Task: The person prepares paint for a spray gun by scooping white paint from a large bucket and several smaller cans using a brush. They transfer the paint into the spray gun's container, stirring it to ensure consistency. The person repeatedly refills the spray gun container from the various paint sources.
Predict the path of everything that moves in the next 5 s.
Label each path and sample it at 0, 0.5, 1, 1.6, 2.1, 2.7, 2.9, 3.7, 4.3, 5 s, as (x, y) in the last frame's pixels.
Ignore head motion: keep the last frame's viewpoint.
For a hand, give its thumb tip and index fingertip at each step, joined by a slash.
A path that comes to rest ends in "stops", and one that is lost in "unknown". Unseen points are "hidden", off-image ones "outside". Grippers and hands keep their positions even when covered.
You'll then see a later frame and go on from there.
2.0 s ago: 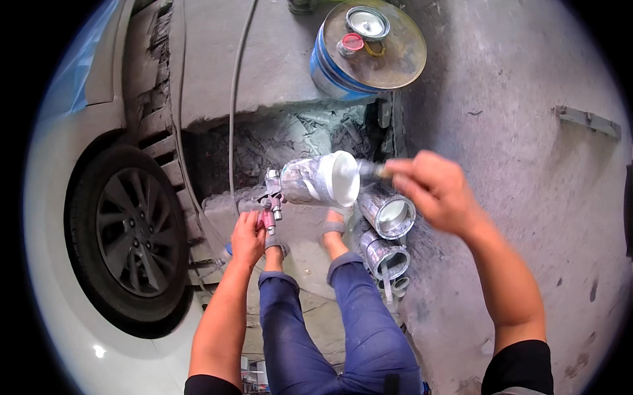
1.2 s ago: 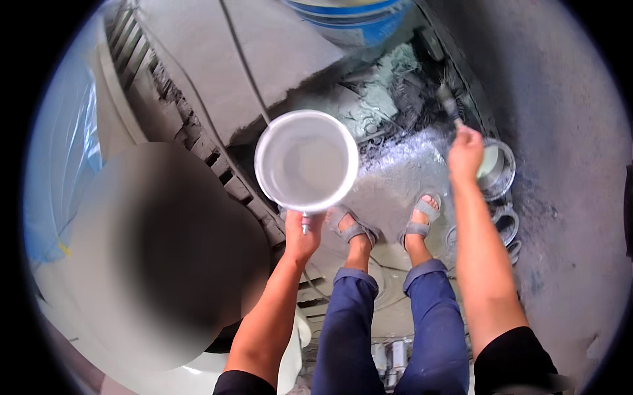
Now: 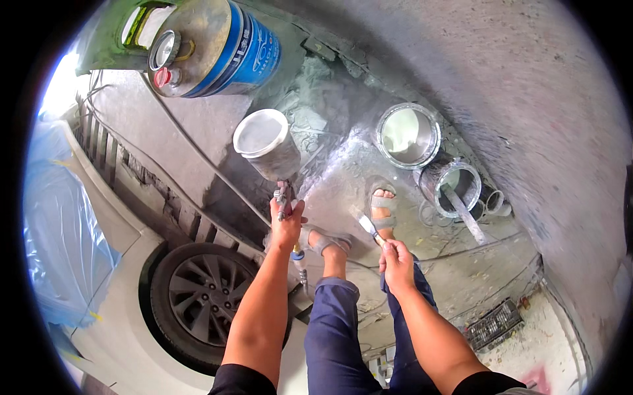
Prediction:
paint spray gun with metal cup: (275, 162) (339, 164) (345, 159) (333, 159) (263, 167) (235, 227) (209, 242) (188, 221) (164, 217) (229, 230)
paintbrush with wooden handle: (372, 230) (380, 243) (382, 237) (379, 233) (371, 225) (335, 162) (285, 89) (184, 14) (206, 148) (157, 63)
round metal lid with white inside: (164, 49) (164, 49) (164, 49) (164, 49) (164, 49) (164, 49) (164, 49) (162, 48) (182, 189) (242, 227)
left hand: (301, 204)/(292, 202) (329, 223)/(325, 213) (333, 222)/(323, 205) (316, 223)/(314, 208) (278, 220)/(271, 201) (251, 250)/(256, 253) (231, 256)/(240, 257) (215, 224)/(223, 224) (190, 216)/(199, 214) (243, 247)/(240, 245)
right hand: (386, 244)/(381, 246) (389, 252)/(386, 253) (391, 247)/(387, 247) (390, 245)/(384, 246) (381, 239)/(379, 239) (342, 192)/(339, 187) (286, 121)/(288, 120) (182, 41)/(191, 37) (208, 192)/(219, 182) (165, 71)/(178, 56)

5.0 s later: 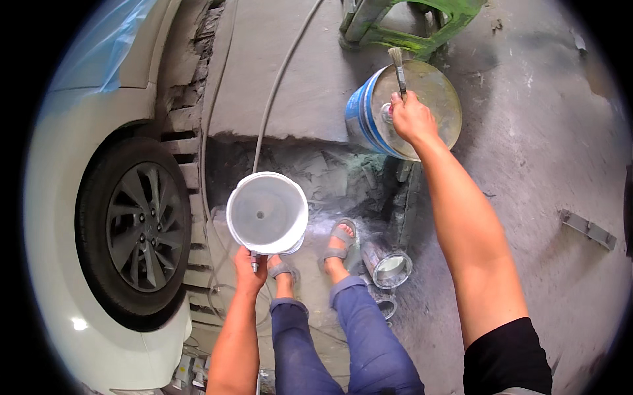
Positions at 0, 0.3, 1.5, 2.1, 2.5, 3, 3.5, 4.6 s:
paint spray gun with metal cup: (265, 222) (263, 225) (276, 224) (279, 217) (277, 210) (272, 208) (267, 217) (289, 201)
paintbrush with wooden handle: (401, 79) (371, 103) (436, 94) (421, 93) (359, 130) (286, 182) (270, 202) (400, 104)
round metal lid with white inside: (294, 244) (295, 245) (294, 250) (281, 245) (270, 241) (261, 243) (257, 250) (286, 237)
red plastic cap: (392, 110) (400, 114) (428, 131) (426, 131) (359, 175) hidden hidden (403, 134)
large blue metal drum: (404, 111) (404, 111) (404, 111) (396, 116) (364, 143) (320, 162) (318, 161) (386, 117)
left hand: (267, 248)/(263, 242) (271, 252)/(265, 246) (275, 250)/(269, 246) (270, 247)/(266, 242) (259, 246)/(257, 238) (253, 244)/(252, 238) (251, 247)/(251, 244) (273, 240)/(270, 235)
right hand: (398, 99)/(406, 100) (391, 111)/(394, 111) (429, 114)/(423, 114) (418, 112)/(420, 119) (359, 153)/(361, 158) (293, 201)/(297, 200) (283, 213)/(286, 210) (406, 128)/(408, 131)

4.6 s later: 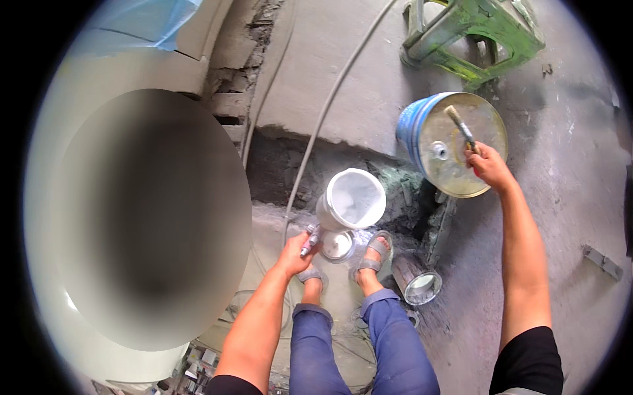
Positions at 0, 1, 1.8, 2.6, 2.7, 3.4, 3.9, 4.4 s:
paint spray gun with metal cup: (342, 207) (331, 222) (347, 225) (362, 229) (361, 231) (365, 234) (363, 234) (360, 234)
paintbrush with wooden handle: (465, 131) (497, 133) (389, 230) (431, 272) (439, 256) (436, 266) (432, 246) (433, 253)
round metal lid with white inside: (337, 244) (328, 254) (327, 248) hidden hidden hidden (341, 256) (338, 255)
left hand: (320, 245)/(316, 239) (312, 248)/(308, 243) (307, 248)/(312, 238) (321, 248)/(322, 240) (322, 249)/(323, 241) (325, 253)/(327, 244) (323, 255)/(326, 246) (319, 257)/(323, 248)
right hand: (467, 155)/(468, 158) (493, 147)/(495, 145) (394, 242)/(387, 233) (447, 277)/(448, 269) (453, 273)/(455, 265) (447, 277)/(451, 269) (439, 263)/(442, 256) (402, 260)/(409, 257)

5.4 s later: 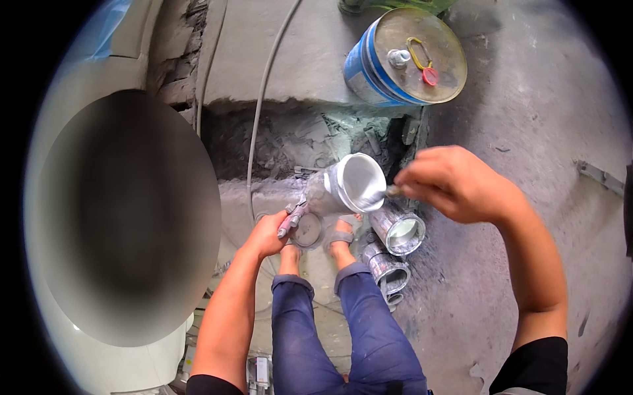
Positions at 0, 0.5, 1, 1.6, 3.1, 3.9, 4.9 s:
paint spray gun with metal cup: (329, 194) (331, 196) (331, 198) (317, 194) (319, 192) (317, 198) (310, 192)
paintbrush with wooden handle: (390, 192) (376, 163) (381, 167) (394, 182) (402, 194) (374, 186) (395, 204)
round metal lid with white inside: (306, 229) (308, 235) (304, 237) (293, 222) (297, 217) (297, 220) (288, 217)
left hand: (295, 229)/(290, 222) (297, 233)/(293, 225) (293, 233)/(290, 225) (276, 225)/(277, 214) (281, 222)/(281, 212) (282, 227)/(281, 214) (278, 223)/(277, 209)
right hand: (416, 183)/(417, 177) (413, 176)/(407, 170) (407, 180)/(404, 174) (416, 200)/(415, 188) (418, 212)/(423, 206) (388, 207)/(389, 194) (419, 210)/(420, 200)

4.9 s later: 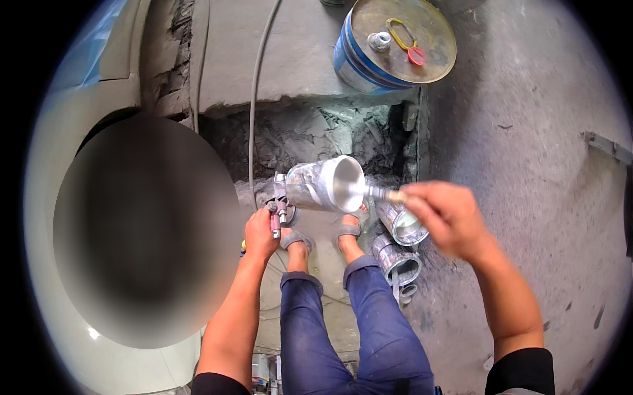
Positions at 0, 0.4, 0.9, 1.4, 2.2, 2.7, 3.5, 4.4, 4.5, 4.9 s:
paint spray gun with metal cup: (308, 189) (304, 172) (302, 166) (308, 178) (314, 180) (320, 180) (339, 186) (344, 202) (350, 205) (338, 204)
paintbrush with wooden handle: (383, 194) (399, 156) (351, 165) (412, 149) (428, 147) (417, 153) (418, 185) (392, 173) (406, 152) (433, 131)
round metal lid with white inside: (288, 215) (293, 213) (309, 225) (318, 243) (323, 255) (322, 253) (312, 226) hidden hidden hidden
left hand: (278, 221)/(276, 208) (279, 218)/(275, 211) (292, 223)/(289, 225) (301, 236)/(295, 240) (305, 241)/(299, 243) (307, 239)/(303, 236) (300, 229)/(297, 220) (297, 228)/(297, 220) (298, 226)/(298, 219) (296, 224)/(293, 214)
right hand: (410, 199)/(410, 188) (424, 180)/(418, 173) (362, 180)/(368, 167) (423, 157)/(418, 151) (446, 149)/(439, 148) (444, 146)/(438, 148) (414, 193)/(422, 183) (380, 149)/(404, 145) (391, 127)/(412, 127) (424, 100)/(435, 110)

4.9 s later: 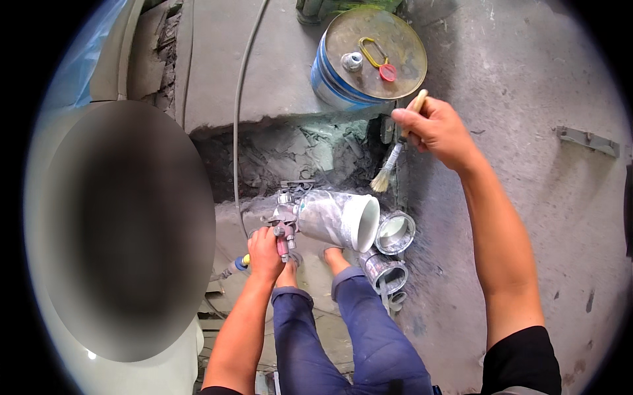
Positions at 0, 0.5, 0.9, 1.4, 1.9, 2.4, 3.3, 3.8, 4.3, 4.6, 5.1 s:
paint spray gun with metal cup: (319, 219) (311, 218) (310, 183) (310, 183) (303, 192) (297, 204) (297, 222) (291, 207) stops
paintbrush with wooden handle: (399, 145) (397, 158) (373, 191) (382, 208) (402, 189) (412, 158) (403, 167) (412, 186) (356, 227) (378, 212) (366, 195)
round metal lid with white inside: hidden hidden (295, 226) (297, 235) (304, 252) (306, 275) (283, 245) (281, 236) (277, 234) stops
left hand: (281, 241)/(278, 232) (281, 239)/(274, 231) (280, 231)/(277, 225) (285, 234)/(281, 229) (289, 246)/(282, 249) (290, 262)/(278, 266) (268, 249)/(269, 241) (263, 239)/(263, 234) (259, 240)/(262, 229) stops
right hand: (388, 118)/(400, 125) (400, 126)/(407, 139) (372, 197)/(385, 191) (377, 219)/(386, 214) (410, 190)/(412, 186) (431, 153)/(426, 153) (423, 148)/(419, 152) (427, 170)/(424, 171) (355, 238)/(346, 226) (402, 234)/(392, 221) (392, 222)/(382, 204)

